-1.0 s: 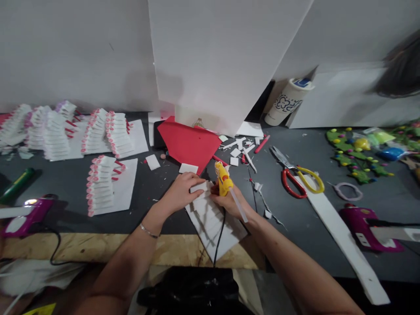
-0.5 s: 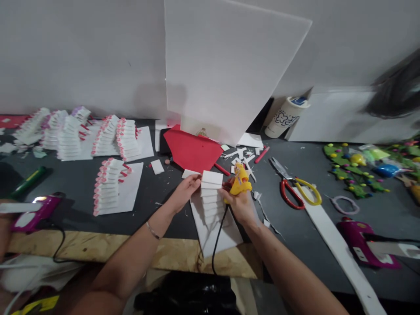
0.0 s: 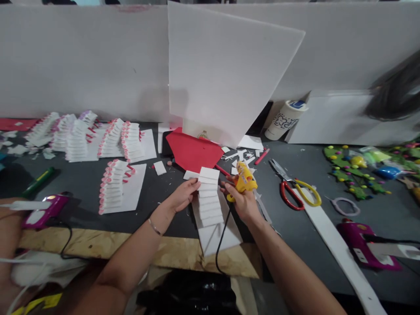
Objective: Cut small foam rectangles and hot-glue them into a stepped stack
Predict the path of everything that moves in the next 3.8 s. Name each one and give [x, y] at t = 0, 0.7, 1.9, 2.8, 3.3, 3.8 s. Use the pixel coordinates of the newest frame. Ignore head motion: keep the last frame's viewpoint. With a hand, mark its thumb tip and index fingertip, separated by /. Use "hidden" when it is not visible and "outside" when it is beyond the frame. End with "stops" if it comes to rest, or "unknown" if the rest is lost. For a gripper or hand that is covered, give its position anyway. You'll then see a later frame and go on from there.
yellow hot glue gun: [245, 179] [234, 182] [245, 180] [241, 181] [236, 182] [234, 184]
white stepped foam stack: [209, 197] [206, 186] [213, 171] [208, 176] [204, 181] [201, 184]
left hand: [204, 183]/[207, 183] [197, 176]/[202, 179] [216, 203]/[214, 196] [206, 184]/[209, 183] [199, 179]/[205, 179] [194, 176]/[199, 178]
right hand: [226, 185]/[232, 179] [215, 194]/[223, 182] [222, 188]/[230, 179] [218, 191]/[230, 180] [214, 193]/[222, 185] [214, 196]/[221, 187]

